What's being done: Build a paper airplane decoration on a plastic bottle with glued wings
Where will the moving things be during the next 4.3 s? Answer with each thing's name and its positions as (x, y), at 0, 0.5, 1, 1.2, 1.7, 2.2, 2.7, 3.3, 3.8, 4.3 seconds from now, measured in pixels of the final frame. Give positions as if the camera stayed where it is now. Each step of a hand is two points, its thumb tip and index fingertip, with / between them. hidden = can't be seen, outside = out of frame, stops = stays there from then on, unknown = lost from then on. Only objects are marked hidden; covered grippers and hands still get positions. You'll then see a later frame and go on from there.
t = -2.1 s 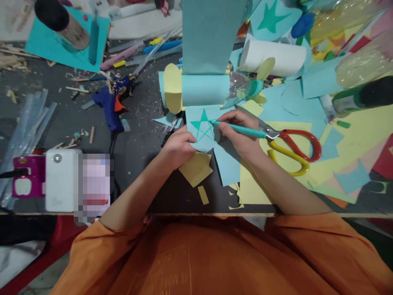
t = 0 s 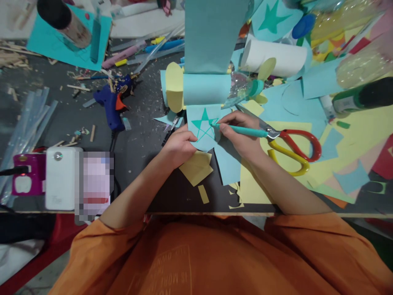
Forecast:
right hand: (217, 124)/(219, 127) (218, 126)/(220, 129) (222, 121)/(224, 124) (217, 125)/(220, 130) (221, 124)/(222, 128) (223, 121)/(223, 125) (225, 122)/(226, 126) (224, 124)/(225, 127) (224, 120)/(226, 125) (222, 122)/(223, 125)

